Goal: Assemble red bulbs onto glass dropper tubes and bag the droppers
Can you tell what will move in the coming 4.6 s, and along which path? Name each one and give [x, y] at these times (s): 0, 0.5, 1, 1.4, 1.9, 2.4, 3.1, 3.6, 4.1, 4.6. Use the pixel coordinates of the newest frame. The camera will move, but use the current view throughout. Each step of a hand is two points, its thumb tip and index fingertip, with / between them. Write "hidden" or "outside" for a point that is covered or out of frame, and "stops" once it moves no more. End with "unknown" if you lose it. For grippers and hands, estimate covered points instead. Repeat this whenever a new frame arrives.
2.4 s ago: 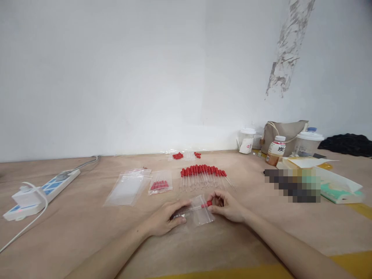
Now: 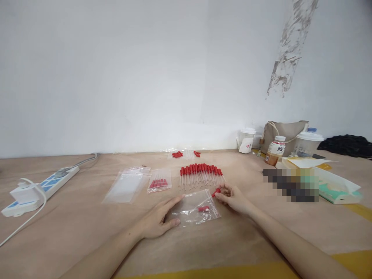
glass dropper with red bulb: [211, 196] [201, 209] stops
glass dropper with red bulb: hidden hidden [221, 177] [230, 183] [208, 198] [198, 205] [196, 210] stops
glass dropper with red bulb: hidden hidden hidden hidden hidden hidden [218, 177] [218, 176] [227, 179] [215, 193]
left hand: [177, 221]/[183, 197] [178, 220]/[186, 201] [178, 221]/[187, 205] [178, 220]/[187, 205] [178, 220]/[186, 201] [178, 220]/[186, 201] [179, 220]/[187, 208] [181, 223]/[189, 208] [181, 223]/[188, 207] [181, 223]/[187, 202]
right hand: [215, 195]/[217, 191] [215, 194]/[213, 193] [219, 175]/[219, 173] [229, 179]/[235, 169] [215, 192]/[216, 191] [210, 210]/[205, 203] [217, 175]/[221, 177] [217, 175]/[217, 175] [224, 176]/[229, 168] [218, 186]/[221, 186]

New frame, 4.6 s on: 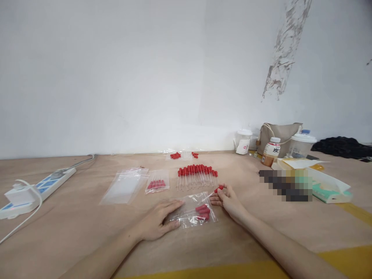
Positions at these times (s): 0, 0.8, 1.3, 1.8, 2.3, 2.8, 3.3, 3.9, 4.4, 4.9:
clear zip bag: [194, 210] [193, 210] [193, 210] [193, 210] [192, 210] [192, 209] [192, 209] [192, 209] [194, 193] [165, 195]
glass dropper with red bulb: [212, 194] [193, 205] [192, 204] [192, 204] [192, 204] [192, 204] hidden hidden hidden hidden
glass dropper with red bulb: hidden hidden [217, 179] [219, 184] [222, 189] [205, 196] [193, 202] [190, 202] [195, 185] hidden
right hand: [215, 186]/[218, 186] [210, 202]/[212, 203] [214, 193]/[216, 192] unknown

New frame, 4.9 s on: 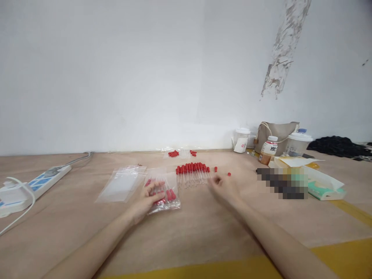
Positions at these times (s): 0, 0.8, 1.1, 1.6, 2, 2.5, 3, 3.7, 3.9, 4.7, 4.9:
clear zip bag: [163, 194] [154, 178] stops
clear zip bag: hidden [124, 180] [123, 182] [192, 207] [192, 207] [193, 205] [192, 204] [199, 206] stops
glass dropper with red bulb: [228, 176] [230, 179] [228, 178] [218, 180] [219, 185] [205, 196] [197, 204] [202, 207] stops
glass dropper with red bulb: [216, 174] [216, 174] [216, 174] [216, 174] [216, 174] [216, 174] [216, 174] [216, 174] [216, 174] [226, 187] [222, 189]
left hand: [167, 193]/[165, 183] [129, 187]/[123, 186] [122, 183]/[123, 182] [184, 224]/[190, 203] [183, 220]/[190, 204] [185, 220]/[187, 196] [186, 219]/[189, 197] [180, 216]/[187, 207] [180, 216]/[186, 208] [179, 215]/[188, 211] [180, 214]/[187, 207]
right hand: [209, 184]/[213, 189] [229, 180]/[232, 176] [228, 179]/[230, 173] [219, 178]/[218, 172] [222, 180]/[223, 174] [210, 192]/[212, 189] [208, 203]/[208, 199] [221, 185]/[224, 189] [219, 174]/[223, 173] [226, 182]/[233, 177] [221, 185]/[228, 182]

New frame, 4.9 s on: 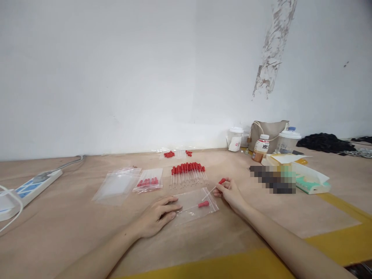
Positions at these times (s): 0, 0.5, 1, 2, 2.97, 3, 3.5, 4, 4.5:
glass dropper with red bulb: [216, 188] [199, 200] [195, 200] stops
glass dropper with red bulb: hidden hidden [205, 174] [217, 185] [192, 200] stops
glass dropper with red bulb: hidden hidden hidden hidden hidden hidden [202, 173] [212, 170] [218, 185]
right hand: [216, 183]/[222, 180] [208, 198]/[208, 199] [210, 177]/[212, 178] [218, 182]/[223, 177] [214, 187]/[214, 186] [213, 185]/[213, 184] [203, 174]/[203, 172] [210, 170]/[212, 164] [216, 182]/[223, 174]

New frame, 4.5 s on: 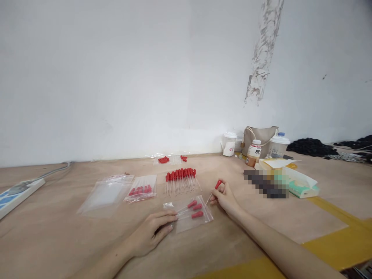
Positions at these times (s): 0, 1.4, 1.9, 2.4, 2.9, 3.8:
glass dropper with red bulb: [213, 192] [187, 207] stops
glass dropper with red bulb: hidden [196, 178] [196, 178] [204, 172] [217, 193] [215, 197]
right hand: [211, 189]/[218, 181] [204, 201]/[204, 202] [195, 175]/[198, 178] [203, 171]/[203, 174] [214, 190]/[221, 183] [213, 194]/[219, 193]

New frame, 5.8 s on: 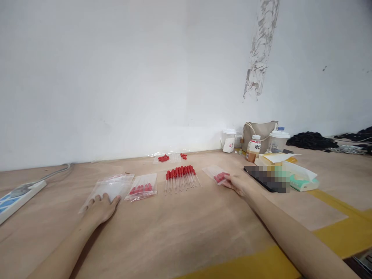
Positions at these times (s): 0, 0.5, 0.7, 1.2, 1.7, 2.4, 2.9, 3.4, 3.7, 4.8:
clear zip bag: [217, 184] [217, 176] stops
clear zip bag: [108, 191] [118, 174] [176, 200] [184, 214] [185, 213] [187, 211] stops
glass dropper with red bulb: hidden hidden hidden hidden [200, 176] [211, 188] [204, 196] [195, 208] [187, 213] [191, 212]
left hand: [118, 196]/[109, 198] [112, 179]/[113, 176] [160, 208]/[167, 193] [172, 221]/[180, 210] [173, 224]/[181, 211] [173, 221]/[181, 208] [175, 223]/[181, 208] [174, 223]/[182, 208] [176, 221]/[184, 207] [173, 223]/[180, 213]

